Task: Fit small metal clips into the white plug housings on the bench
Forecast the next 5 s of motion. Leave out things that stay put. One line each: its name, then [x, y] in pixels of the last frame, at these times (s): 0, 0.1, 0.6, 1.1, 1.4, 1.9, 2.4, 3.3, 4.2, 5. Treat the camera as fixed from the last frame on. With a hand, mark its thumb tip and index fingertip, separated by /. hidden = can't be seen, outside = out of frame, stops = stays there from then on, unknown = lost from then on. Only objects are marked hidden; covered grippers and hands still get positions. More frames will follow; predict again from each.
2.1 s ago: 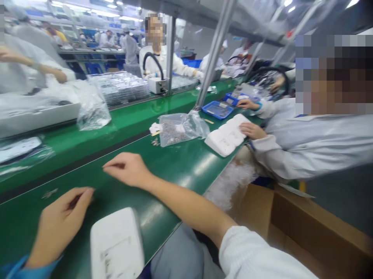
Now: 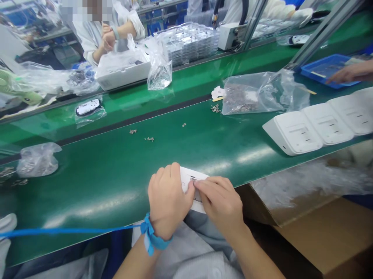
white plug housing: [192, 188] [192, 189] [191, 189] [94, 179] [90, 181] stops
white plug housing: [293, 133] [293, 133] [293, 133] [281, 131] [222, 157] [189, 174] [184, 179] [195, 167] [194, 172] [195, 173]
small metal clip: hidden hidden hidden hidden hidden [194, 181] [191, 176] [210, 162] [205, 163] [202, 164]
left hand: [187, 179]/[180, 180] [187, 181]/[180, 179] [184, 183]/[178, 174] [109, 173]/[109, 158] [183, 173]/[185, 161] [197, 186]/[187, 170] [173, 178]/[175, 170] [208, 183]/[200, 163] [208, 186]/[201, 172] [204, 186]/[200, 173]
right hand: [202, 186]/[194, 186] [204, 185]/[195, 183] [202, 179]/[197, 174] [260, 142]/[268, 130] [216, 173]/[221, 156] [202, 184]/[193, 187] [196, 176]/[191, 177] [215, 168]/[209, 165] [214, 166]/[206, 166] [211, 168]/[207, 168]

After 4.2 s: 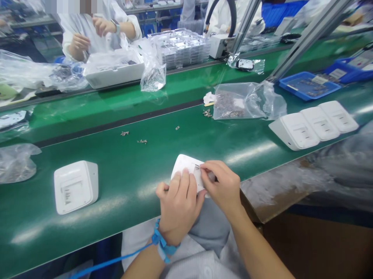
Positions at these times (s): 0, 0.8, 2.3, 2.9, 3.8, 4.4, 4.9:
white plug housing: [188, 175] [189, 176] [169, 174] [173, 179] stops
small metal clip: hidden hidden hidden [162, 166] [165, 173] [165, 172] hidden
left hand: [202, 189]/[195, 175] [198, 189]/[193, 176] [157, 170]/[159, 162] [159, 169]/[163, 170] [163, 172]/[162, 172] stops
right hand: [207, 169]/[199, 170] [204, 171]/[200, 171] [179, 126]/[177, 129] [170, 167]/[164, 170] [171, 171]/[162, 165] [170, 171]/[164, 170] [172, 169]/[164, 163]

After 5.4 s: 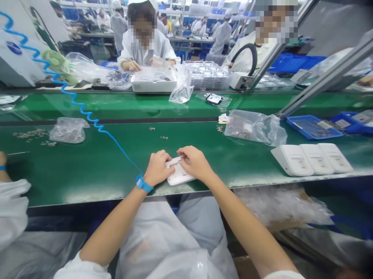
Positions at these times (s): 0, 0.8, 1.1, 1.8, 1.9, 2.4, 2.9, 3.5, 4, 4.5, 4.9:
white plug housing: [180, 170] [122, 164] [99, 162] stops
white plug housing: [291, 160] [291, 160] [290, 157] [203, 160] stops
tangled small metal clips: [164, 138] [164, 138] [164, 138] [163, 138] [162, 140] [162, 135] [165, 133] [162, 134] [175, 139] [180, 144] [179, 143]
right hand: [185, 159]/[178, 155] [227, 147]/[228, 143] [264, 155]/[275, 157] [167, 142]/[166, 139] [165, 142]/[165, 140] [165, 135]/[164, 132] [165, 134]/[166, 130] [167, 135]/[162, 132] [179, 140]/[179, 140] [183, 145]/[186, 143] [181, 143]/[185, 141]

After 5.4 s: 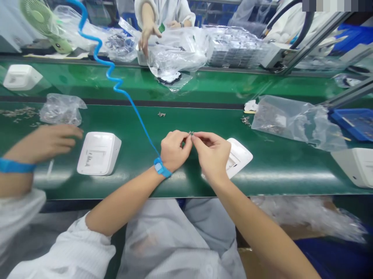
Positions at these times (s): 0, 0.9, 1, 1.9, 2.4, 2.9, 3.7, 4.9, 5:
white plug housing: [233, 159] [228, 162] [227, 172] [216, 174] [215, 174] [214, 173] [219, 173] [220, 170] [220, 170]
left hand: [190, 136]/[191, 141] [211, 157]/[214, 152] [207, 155]/[212, 153] [208, 162]/[205, 157] [209, 163]/[207, 156] [207, 163]/[206, 155] [202, 162]/[203, 161] [169, 135]/[173, 129] [170, 135]/[172, 129]
right hand: [193, 137]/[192, 135] [236, 146]/[230, 146] [231, 148]/[224, 151] [210, 158]/[210, 159] [219, 170]/[212, 167] [220, 164]/[212, 163] [222, 149]/[217, 145] [242, 120]/[239, 117] [241, 120]/[239, 117]

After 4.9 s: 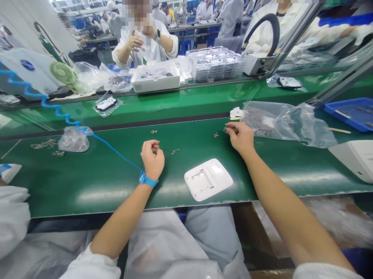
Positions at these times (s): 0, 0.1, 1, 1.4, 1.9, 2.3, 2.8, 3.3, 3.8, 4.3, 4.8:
white plug housing: [208, 179] [208, 179] [208, 179] [208, 179] [208, 179] [208, 179] [208, 179] [208, 179] [206, 181] [181, 180] [183, 180]
small metal clip: hidden hidden hidden hidden hidden hidden hidden [156, 129] [234, 196] [187, 173] [190, 173]
left hand: [159, 151]/[161, 145] [160, 150]/[162, 145] [174, 161]/[177, 160] [195, 179]/[196, 170] [151, 136]/[153, 134] [152, 135]/[153, 136] [147, 135]/[151, 132] [142, 132]/[145, 130] [211, 176]/[218, 165] [183, 178]/[174, 171] [183, 176]/[174, 177]
right hand: [227, 128]/[225, 126] [227, 128]/[225, 126] [176, 152]/[175, 151] [215, 168]/[208, 168] [166, 143]/[166, 143] [156, 133]/[156, 135] [157, 134]/[157, 133] [164, 134]/[159, 135] [237, 199]/[233, 194] [195, 172]/[190, 175] [195, 173]/[189, 175]

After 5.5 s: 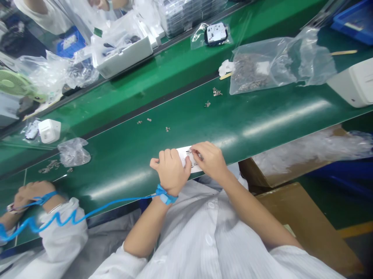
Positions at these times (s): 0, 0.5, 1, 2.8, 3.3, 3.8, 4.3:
white plug housing: [186, 160] [188, 159] [189, 159] hidden hidden [113, 161] [113, 161]
white plug housing: [353, 84] [353, 84] [353, 84] [353, 84] [314, 91] [222, 132] [211, 130]
right hand: [195, 151]/[190, 153] [195, 152]/[190, 152] [194, 153]/[191, 151] [248, 113]/[245, 107] [292, 104]/[306, 101] [211, 147]/[219, 140] [172, 129]/[171, 131]

